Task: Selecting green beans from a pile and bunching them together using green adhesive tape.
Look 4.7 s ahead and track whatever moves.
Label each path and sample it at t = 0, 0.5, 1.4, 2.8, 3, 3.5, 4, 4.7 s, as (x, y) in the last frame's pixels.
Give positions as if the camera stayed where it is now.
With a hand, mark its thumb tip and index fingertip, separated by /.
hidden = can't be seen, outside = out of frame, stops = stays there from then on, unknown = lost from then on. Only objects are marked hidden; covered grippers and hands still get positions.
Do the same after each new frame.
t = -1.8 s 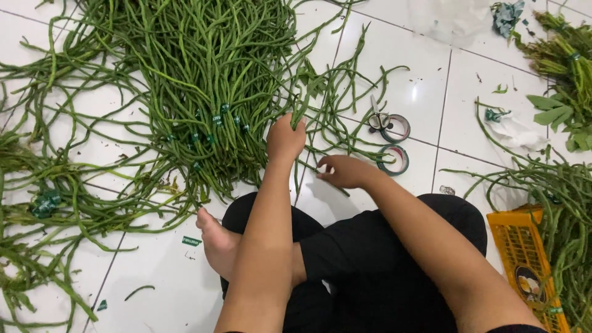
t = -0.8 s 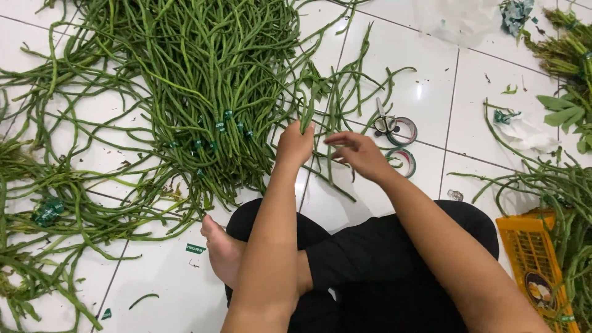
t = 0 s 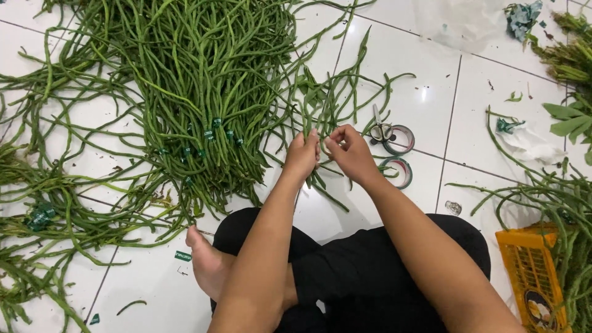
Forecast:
bunch of long green beans: (319, 118) (373, 146) (337, 121) (372, 149) (323, 126) (323, 128) (327, 124) (324, 122)
single curved green bean: hidden hidden hidden (446, 120) (446, 120) (446, 120) (428, 123) hidden
left hand: (313, 131)/(320, 144) (362, 180)/(359, 184) (337, 140)/(339, 146) (347, 185)/(345, 177) (321, 156)/(318, 155) (314, 154)/(310, 162) (318, 149)/(317, 156) (321, 138)/(330, 147)
right hand: (324, 140)/(330, 138) (394, 86)/(369, 94) (425, 94)/(403, 107) (389, 84)/(407, 71) (365, 123)/(384, 117) (384, 156)/(389, 156) (383, 157)/(380, 151) (335, 134)/(345, 146)

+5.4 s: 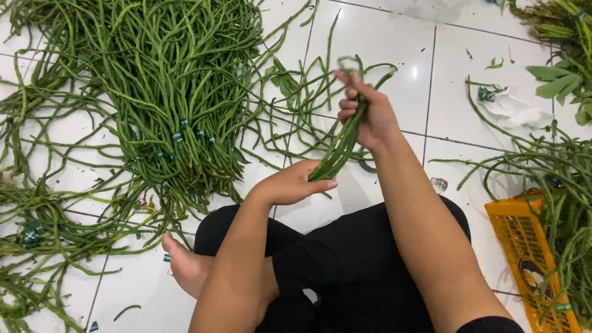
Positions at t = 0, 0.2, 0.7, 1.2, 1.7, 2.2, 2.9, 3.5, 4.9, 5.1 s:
bunch of long green beans: (344, 141) (347, 123) (339, 122) (302, 122) (304, 120) (310, 123) (304, 113) stops
green tape roll with pink core: (366, 121) (366, 121) (366, 121) (366, 121) (367, 125) (380, 120) (318, 203) (200, 313) (238, 177) (240, 156)
left hand: (332, 183)/(337, 172) (323, 170)/(316, 174) (320, 153)/(310, 168) (292, 150)/(292, 163) (294, 146)/(294, 159) (300, 158)/(297, 161) (287, 151)/(281, 135) (270, 183)/(265, 167) (286, 145)/(285, 149) (287, 139)/(286, 144)
right hand: (357, 71)/(338, 73) (382, 61)/(367, 45) (372, 70)/(362, 72) (354, 111)/(368, 108) (372, 135)/(375, 130) (406, 123)/(397, 112) (340, 150)/(338, 155) (293, 186)/(297, 183) (298, 160)/(291, 147) (297, 157)/(294, 145)

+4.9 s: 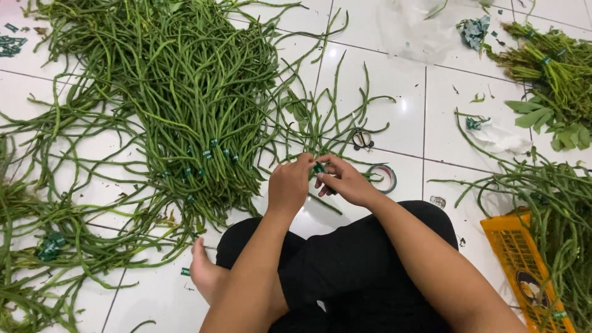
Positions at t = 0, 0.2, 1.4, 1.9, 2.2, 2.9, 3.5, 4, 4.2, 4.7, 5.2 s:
bunch of long green beans: (319, 134) (319, 134) (319, 134) (319, 134) (319, 134) (319, 134) (319, 134) (319, 134) (319, 134) (310, 154) (308, 153)
green tape roll with pink core: (318, 169) (319, 166) (344, 103) (368, 190) (322, 189) (321, 186) (330, 187) (342, 179) (344, 159) (332, 164) (330, 165)
left hand: (313, 162)/(310, 165) (313, 157)/(311, 162) (301, 163)/(298, 163) (303, 164)/(302, 163) (313, 167)/(312, 165) (311, 169)/(309, 168) (326, 158)/(329, 156) (313, 150)/(315, 150) (299, 154)/(299, 154) (307, 194)/(295, 180) (294, 178)/(295, 181)
right hand: (321, 176)/(313, 165) (319, 173)/(315, 164) (385, 83)/(380, 79) (376, 177)/(372, 176) (332, 184)/(327, 183) (330, 190)/(320, 188) (331, 184)/(327, 186) (346, 172)/(340, 173) (349, 152)/(346, 152) (328, 163)/(327, 166) (325, 166)/(327, 167)

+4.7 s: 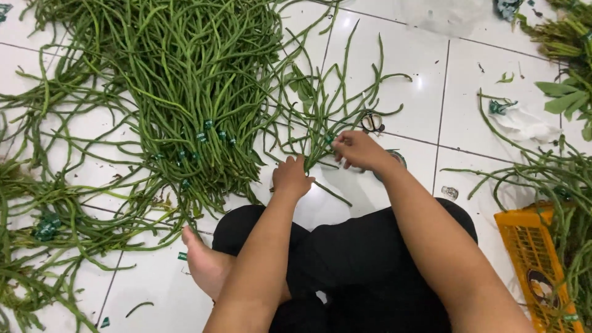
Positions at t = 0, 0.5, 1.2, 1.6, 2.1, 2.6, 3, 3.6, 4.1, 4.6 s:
bunch of long green beans: (317, 134) (316, 133) (316, 128) (317, 127) (321, 127) (321, 127) (318, 126) (323, 124) stops
green tape roll with pink core: (340, 148) (337, 149) (345, 161) (341, 163) (341, 160) (348, 161) (346, 159) (347, 153) (337, 159) (334, 164)
left hand: (312, 178)/(300, 162) (299, 161)/(300, 163) (326, 151)/(316, 151) (315, 147)/(315, 149) (316, 147)/(318, 152) (314, 144)/(306, 140) (303, 135)/(318, 144) (313, 139)/(320, 142) (311, 147)/(323, 145) (315, 139)/(326, 149)
right hand: (335, 147)/(335, 149) (332, 150)/(335, 150) (331, 156)/(328, 160) (327, 157)/(326, 160) (330, 153)/(327, 154) (337, 152)/(335, 158) (337, 149)/(336, 154) (340, 143)/(338, 147) (330, 146)/(327, 151) (325, 151)/(324, 158)

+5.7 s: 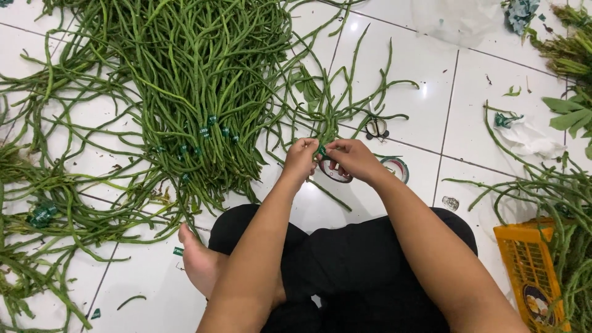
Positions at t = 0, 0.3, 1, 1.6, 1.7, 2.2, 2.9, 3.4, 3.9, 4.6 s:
bunch of long green beans: (327, 125) (327, 125) (327, 127) (334, 116) (336, 116) (337, 114) (331, 120) (329, 122) (332, 125) (329, 128)
green tape roll with pink core: (336, 166) (333, 162) (313, 148) (319, 134) (324, 137) (335, 134) (334, 151) (321, 162) (321, 172) (309, 171)
left hand: (315, 141)/(319, 143) (312, 142)/(318, 142) (322, 141)/(320, 147) (326, 158)/(325, 155) (328, 162)/(326, 159) (317, 146)/(317, 142) (307, 138)/(316, 135) (320, 138)/(315, 133) (319, 148)/(311, 143) (305, 149)/(302, 146)
right hand: (330, 154)/(327, 154) (329, 153)/(329, 154) (328, 148)/(327, 149) (325, 140)/(328, 125) (323, 143)/(327, 129) (339, 133)/(336, 131) (341, 166)/(347, 163) (328, 162)/(326, 164) (340, 160)/(341, 163) (388, 168)/(390, 159)

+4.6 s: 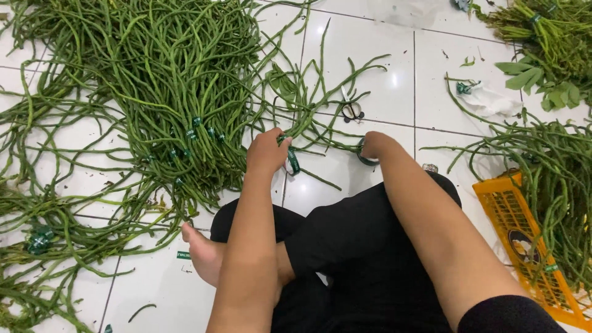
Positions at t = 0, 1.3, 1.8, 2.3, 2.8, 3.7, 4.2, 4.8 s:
bunch of long green beans: (303, 118) (305, 117) (307, 117) (308, 115) (310, 117) (312, 120) (318, 125) (319, 127)
green tape roll with pink core: (291, 161) (300, 162) (301, 161) (299, 162) (297, 163) (302, 160) (309, 166) (309, 170)
small black-handled scissors: (350, 107) (352, 120) (353, 119) (395, 101) (346, 136) (332, 135) (327, 139) (328, 140)
left hand: (284, 140)/(282, 139) (294, 143)/(289, 142) (295, 142)/(290, 140) (298, 140)/(292, 139) (297, 141)/(292, 139) (298, 135)/(296, 136) (306, 141)/(307, 143) (308, 145)/(308, 146)
right hand: (365, 154)/(366, 146) (353, 129)/(361, 127) (356, 128)/(365, 127) (397, 114)/(402, 112) (351, 148)/(351, 140) (339, 153)/(337, 147) (336, 153)/(331, 149) (335, 152)/(332, 149)

